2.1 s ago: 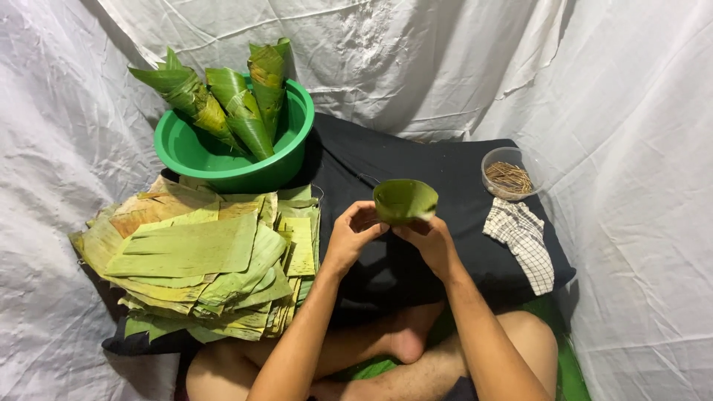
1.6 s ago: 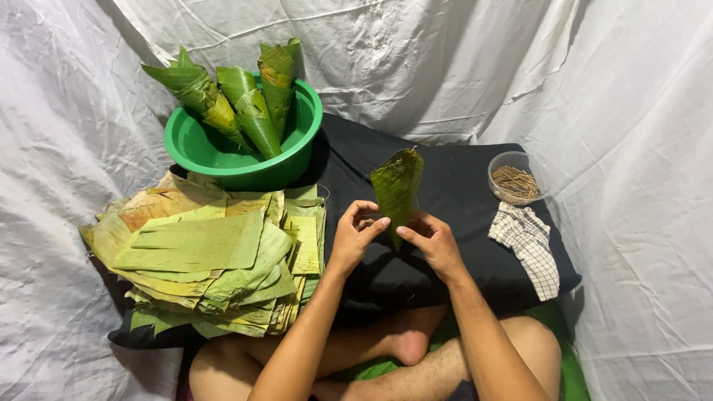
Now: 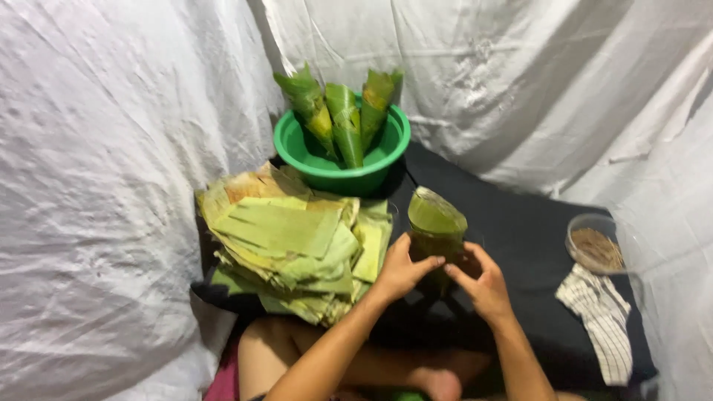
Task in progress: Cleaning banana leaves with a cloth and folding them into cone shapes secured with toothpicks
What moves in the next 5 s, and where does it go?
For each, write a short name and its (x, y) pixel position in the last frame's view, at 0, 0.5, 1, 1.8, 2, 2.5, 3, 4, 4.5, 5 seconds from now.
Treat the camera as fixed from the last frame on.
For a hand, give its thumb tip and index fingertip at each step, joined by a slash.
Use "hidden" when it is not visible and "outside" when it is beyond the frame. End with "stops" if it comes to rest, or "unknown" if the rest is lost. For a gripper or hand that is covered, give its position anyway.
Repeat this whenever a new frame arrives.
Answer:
banana leaf cone: (436, 233) (385, 160) (297, 93) (295, 119) (295, 117) (289, 118) (285, 135) stops
left hand: (443, 264)/(429, 243) (398, 201)/(384, 180) (307, 128)/(291, 104) (301, 136)/(285, 138) (302, 137)/(287, 138) (297, 124)/(291, 128) (312, 229)/(314, 216) (322, 264)/(317, 233) (289, 236)/(298, 252) (323, 255)/(315, 234)
right hand: (442, 270)/(453, 247) (402, 198)/(404, 177) (325, 121)/(324, 102) (321, 138)/(327, 132) (323, 140)/(329, 135) (342, 131)/(341, 124) (364, 223)/(358, 217) (342, 227)/(341, 223) (346, 248)/(349, 237) (350, 250)/(353, 250)

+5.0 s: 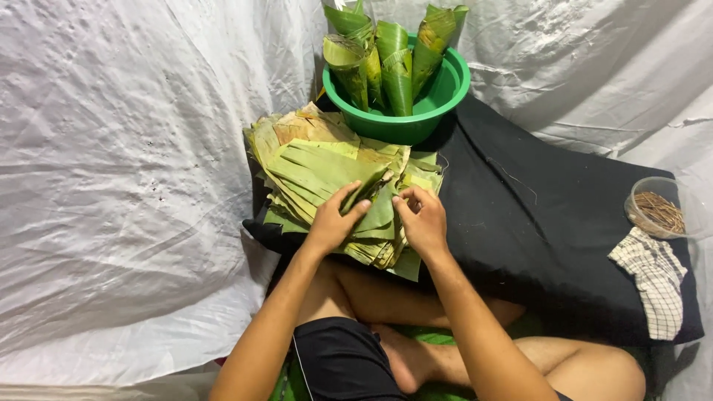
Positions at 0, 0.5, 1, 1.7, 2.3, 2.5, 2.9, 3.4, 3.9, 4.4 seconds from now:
bunch of flat banana leaves: (329, 178) (327, 177) (304, 156) (285, 143) (285, 142) (294, 142) (318, 152) (330, 176) stops
rectangular banana leaf sheet: hidden hidden (367, 163) (356, 157) (364, 155) (364, 157) (368, 162) (374, 151) (392, 156) (414, 168)
left hand: (370, 203)/(361, 183) (345, 209)/(348, 175) (295, 164)/(279, 169) (272, 158)/(265, 155) (275, 157)/(271, 157) (284, 159)/(277, 154) (312, 167)/(306, 159) (344, 217)/(363, 175) (389, 166)/(380, 153) (398, 173)/(381, 154)
right hand: (395, 202)/(398, 202) (372, 166)/(372, 166) (401, 192)/(397, 189) (373, 171)/(388, 178) (408, 170)/(410, 167) (403, 172)/(403, 176) (407, 166)/(408, 162) (394, 169)/(395, 158) (400, 170)/(402, 172) (448, 165)/(445, 175)

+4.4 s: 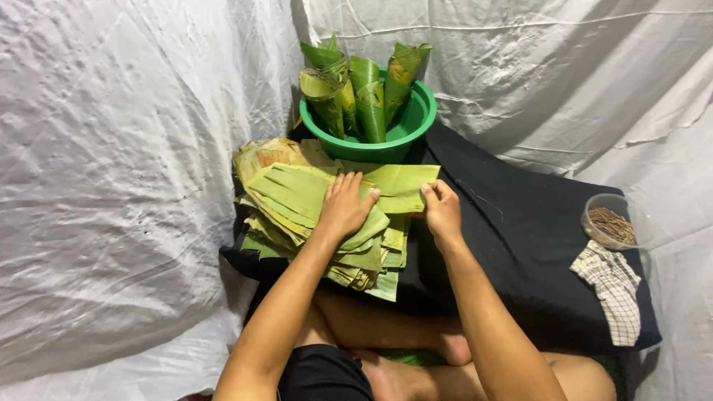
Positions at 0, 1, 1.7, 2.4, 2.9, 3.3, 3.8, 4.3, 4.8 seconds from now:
rectangular banana leaf sheet: (390, 187) (493, 210) (540, 252) (531, 238) stops
white checkered cloth: (610, 285) (610, 285) (610, 285) (608, 268) (621, 257) (487, 195) (463, 214) (521, 226) (568, 226)
left hand: (375, 193)/(358, 175) (429, 183)/(425, 176) (459, 232)/(456, 206) (446, 246)/(448, 225) stops
right hand: (422, 185)/(419, 194) (537, 215)/(531, 219) (554, 259)/(579, 253) (587, 271)/(606, 257) (622, 268)/(628, 257) (494, 216)/(491, 200) (459, 236)/(460, 215) (517, 247)/(519, 228) (568, 242)/(568, 226)

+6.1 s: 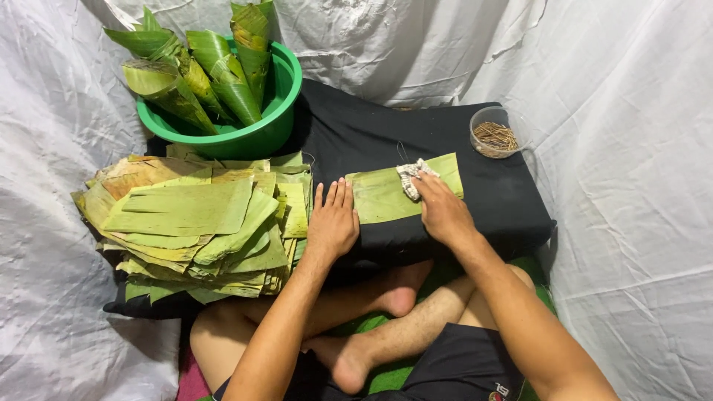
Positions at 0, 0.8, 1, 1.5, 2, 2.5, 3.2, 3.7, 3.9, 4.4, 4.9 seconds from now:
white checkered cloth: (414, 177) (432, 139) (373, 161) (368, 187) (428, 177) (471, 169) (372, 196) (416, 191) (447, 185) (501, 174) (526, 176)
right hand: (428, 201)/(414, 180) (453, 163)/(437, 137) (397, 189)/(374, 163) (387, 214)/(367, 192) (442, 204)/(426, 183) (485, 190)/(466, 173) (381, 228)/(363, 210) (421, 219)/(401, 204) (444, 215)/(426, 198) (485, 201)/(468, 181) (500, 207)/(498, 180)

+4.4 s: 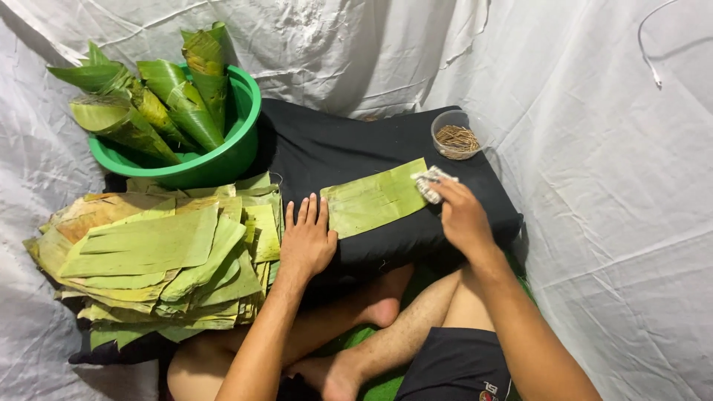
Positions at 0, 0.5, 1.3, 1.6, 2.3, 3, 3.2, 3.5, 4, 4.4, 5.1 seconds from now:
rectangular banana leaf sheet: (378, 198) (378, 198) (379, 202) (373, 182) (370, 200) stops
white checkered cloth: (432, 183) (466, 180) (478, 192) (478, 192) (478, 192) (444, 167) (363, 152) (289, 177) (329, 183) (378, 173) (405, 168)
left hand: (331, 233)/(323, 202) (332, 232)/(323, 201) (324, 201)/(322, 196) (312, 178)/(315, 172) (335, 234)/(325, 236) (321, 228)/(313, 205) stops
right hand: (449, 203)/(430, 186) (465, 207)/(460, 182) (424, 171)/(423, 164) (428, 155)/(424, 147) (445, 204)/(438, 194) (462, 180)/(463, 160) (399, 172)/(388, 147) (316, 194)/(301, 178) (349, 199)/(341, 185) (395, 189)/(389, 175) (423, 180)/(416, 167)

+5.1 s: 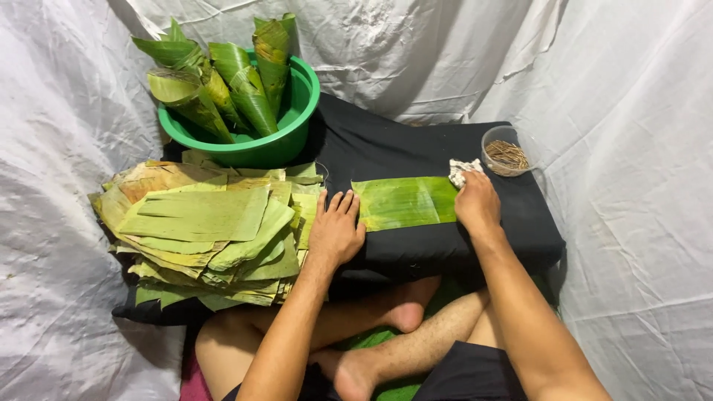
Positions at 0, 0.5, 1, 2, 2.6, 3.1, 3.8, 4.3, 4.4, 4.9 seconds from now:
white checkered cloth: (463, 172) (361, 167) (379, 190) (465, 179) (373, 192) (381, 200) (443, 193) (474, 192) (483, 192) (375, 210)
right hand: (467, 187)/(462, 173) (371, 196)/(363, 170) (385, 213)/(373, 194) (472, 198)/(461, 183) (380, 214)/(366, 191) (374, 226)/(369, 202) (433, 217)/(428, 195) (469, 213)/(462, 192) (482, 208)/(476, 191) (385, 235)/(363, 209)

